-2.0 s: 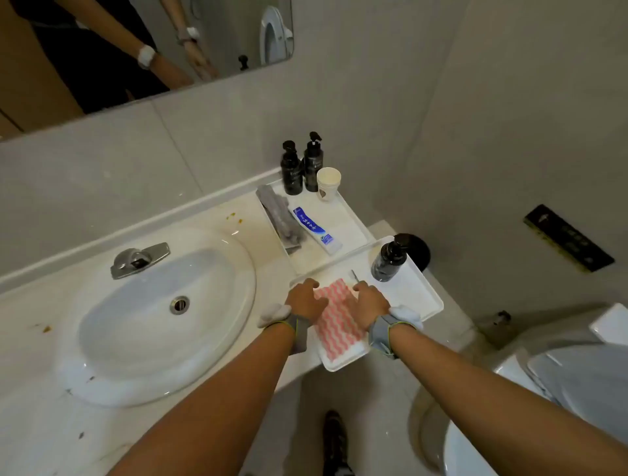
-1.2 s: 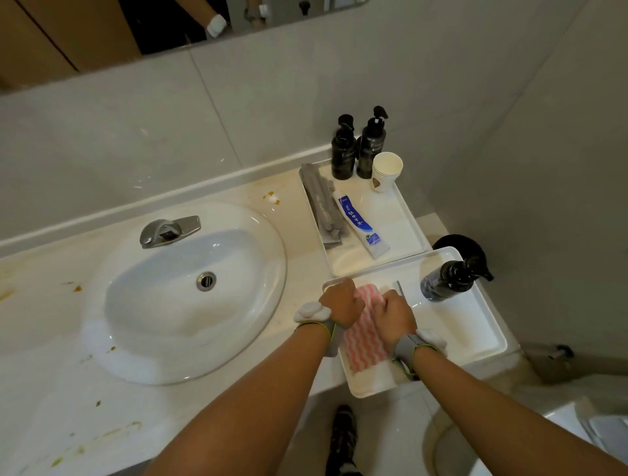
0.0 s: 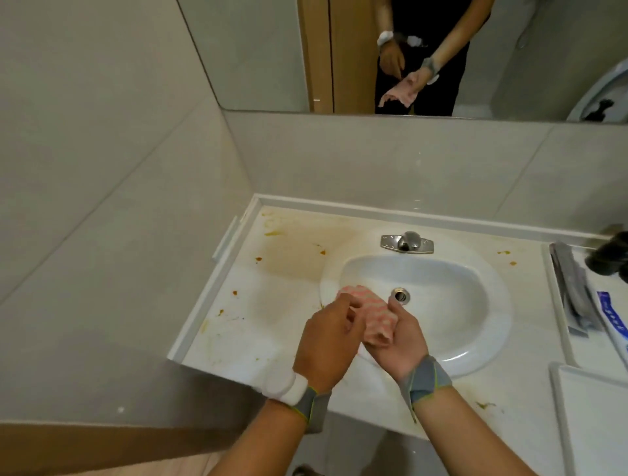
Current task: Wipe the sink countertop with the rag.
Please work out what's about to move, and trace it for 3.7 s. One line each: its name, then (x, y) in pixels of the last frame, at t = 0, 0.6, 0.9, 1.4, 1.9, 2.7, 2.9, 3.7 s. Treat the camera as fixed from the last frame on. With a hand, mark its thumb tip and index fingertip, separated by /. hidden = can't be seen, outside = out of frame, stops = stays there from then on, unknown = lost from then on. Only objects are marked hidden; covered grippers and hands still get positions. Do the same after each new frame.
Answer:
pink and white striped rag: (371, 313) (327, 240) (315, 242) (319, 239) (327, 234) (262, 219) (264, 231) (260, 257)
left hand: (364, 311)/(362, 300) (286, 278)/(283, 265) (299, 277)/(291, 258) (301, 284)/(282, 254) (301, 284)/(282, 254) (237, 269)/(240, 262) (239, 268)/(241, 256) (235, 271)/(238, 257)
right hand: (385, 296)/(352, 295) (341, 230)/(337, 228) (308, 242)/(314, 235) (304, 237)/(329, 227) (313, 233)/(341, 223) (254, 227)/(259, 214) (258, 245)/(257, 231) (256, 271)/(253, 256)

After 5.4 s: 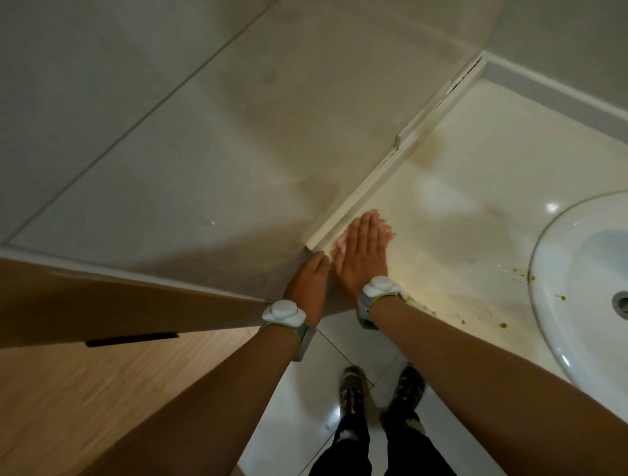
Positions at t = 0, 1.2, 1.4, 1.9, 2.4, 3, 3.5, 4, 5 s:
pink and white striped rag: (365, 235) (502, 267) (513, 278) (472, 288) (555, 395) outside outside outside outside
left hand: (322, 275)/(325, 252) (415, 291)/(428, 229) (419, 287)/(428, 225) (447, 256)/(474, 235) (488, 294)/(508, 272) (568, 456)/(546, 350) (564, 456)/(546, 350) (509, 360)/(497, 285) (523, 363)/(506, 293)
right hand: (343, 247)/(364, 221) (491, 276)/(497, 243) (501, 290)/(516, 260) (443, 301)/(466, 272) (531, 410)/(552, 373) outside outside outside outside/(623, 390)

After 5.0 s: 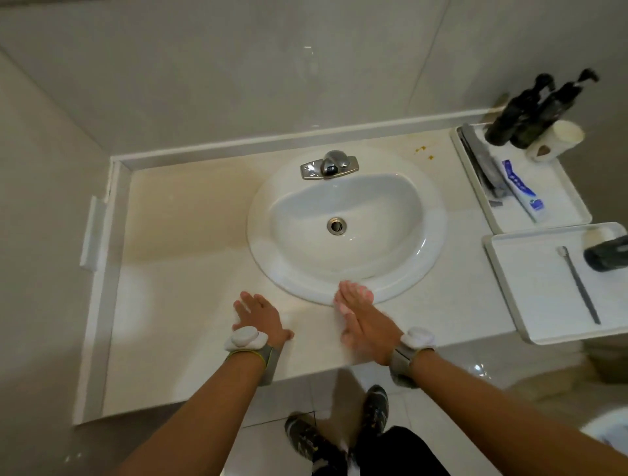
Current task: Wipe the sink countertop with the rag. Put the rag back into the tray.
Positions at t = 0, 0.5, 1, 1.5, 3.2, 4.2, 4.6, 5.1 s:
pink and white striped rag: (355, 296) (394, 244) (445, 185) (438, 125) (448, 184) (413, 230) (420, 228) (464, 267)
left hand: (294, 329)/(255, 297) (383, 232)/(376, 235) (448, 180)/(451, 182) (405, 154)/(393, 140) (392, 167)/(389, 150) (418, 219)/(413, 217) (408, 212)/(421, 202) (458, 247)/(459, 253)
right hand: (345, 308)/(338, 291) (405, 220)/(385, 220) (449, 157)/(427, 169) (437, 122)/(432, 119) (431, 198)/(447, 187) (417, 208)/(404, 223) (441, 205)/(415, 216) (484, 231)/(473, 247)

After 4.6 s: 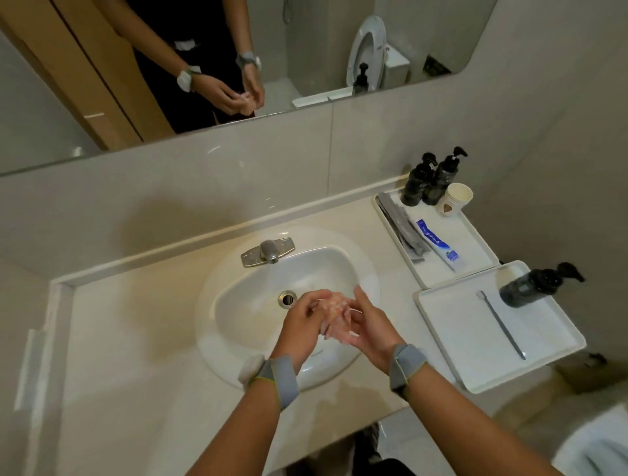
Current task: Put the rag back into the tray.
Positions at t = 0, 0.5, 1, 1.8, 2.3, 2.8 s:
pink and white striped rag: (337, 317) (379, 347) (425, 325) (469, 334) (476, 335) (475, 319)
left hand: (323, 305)/(332, 294) (370, 329)/(374, 332) (419, 301)/(406, 302) (446, 308)/(460, 297) (477, 309)/(487, 297) (467, 301)/(472, 288)
right hand: (351, 293)/(333, 304) (388, 312)/(382, 328) (431, 319)/(431, 322) (487, 345)/(491, 340) (497, 336)/(495, 348) (470, 323)/(478, 312)

